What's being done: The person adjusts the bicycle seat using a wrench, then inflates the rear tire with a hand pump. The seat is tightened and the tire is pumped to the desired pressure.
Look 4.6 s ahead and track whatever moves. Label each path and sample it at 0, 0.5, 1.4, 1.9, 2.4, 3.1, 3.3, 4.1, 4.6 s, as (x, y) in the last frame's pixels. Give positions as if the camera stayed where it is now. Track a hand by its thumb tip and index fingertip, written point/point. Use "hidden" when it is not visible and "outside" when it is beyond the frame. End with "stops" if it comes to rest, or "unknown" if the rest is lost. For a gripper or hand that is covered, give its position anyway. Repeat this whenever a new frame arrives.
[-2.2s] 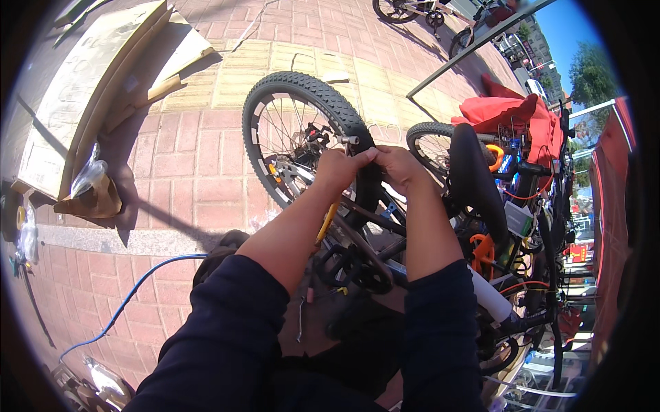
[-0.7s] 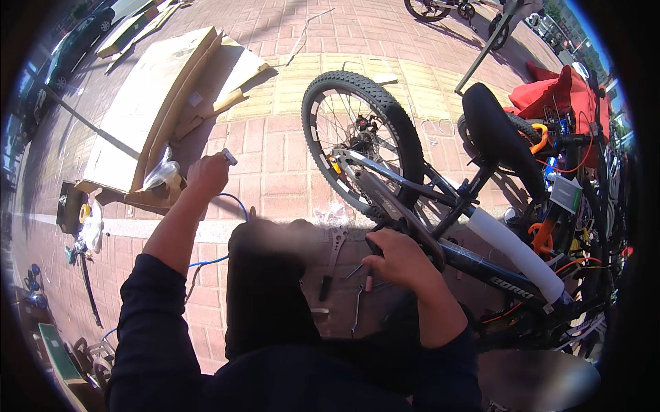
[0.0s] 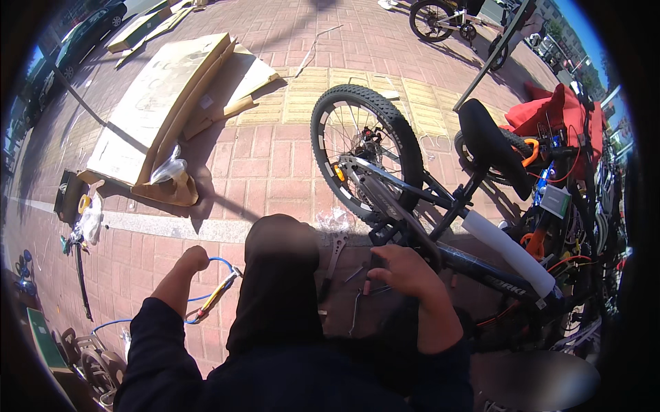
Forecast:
left hand: (202, 262)/(201, 261) (369, 130)/(370, 139) (366, 128)/(369, 133) (368, 130)/(371, 129) (373, 132)/(368, 127) stops
right hand: (372, 274)/(375, 250) (372, 279)/(378, 264) (366, 286)/(372, 272) stops

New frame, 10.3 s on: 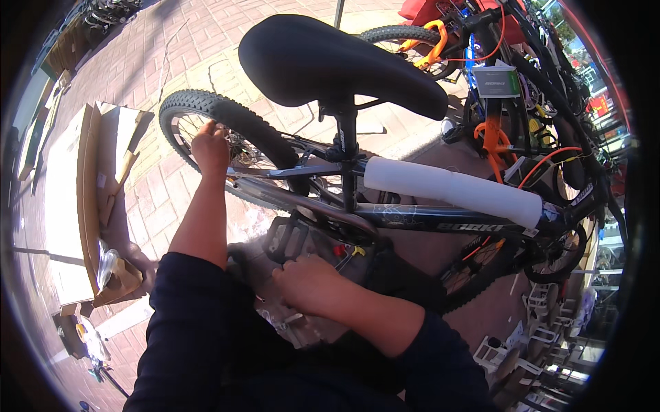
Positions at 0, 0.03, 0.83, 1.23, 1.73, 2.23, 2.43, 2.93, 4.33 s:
yellow-handled hex wrench: (356, 252) (356, 252) (356, 252) (356, 252) (356, 252) (356, 252) hidden hidden (306, 203)
left hand: (221, 126)/(218, 123) (222, 125)/(219, 123) (222, 123)/(217, 120) (223, 123)/(217, 121) (222, 122)/(216, 123) (319, 171)/(318, 185) (318, 171)/(323, 179) (315, 164)/(322, 172) (299, 207)/(304, 217)
right hand: (287, 303)/(286, 280) (287, 303)/(286, 280) (287, 302)/(288, 278) (287, 301)/(289, 278) (287, 300)/(289, 277) (293, 301)/(298, 282) (306, 288)/(310, 269) (338, 282)/(354, 279) (332, 199)/(339, 197)

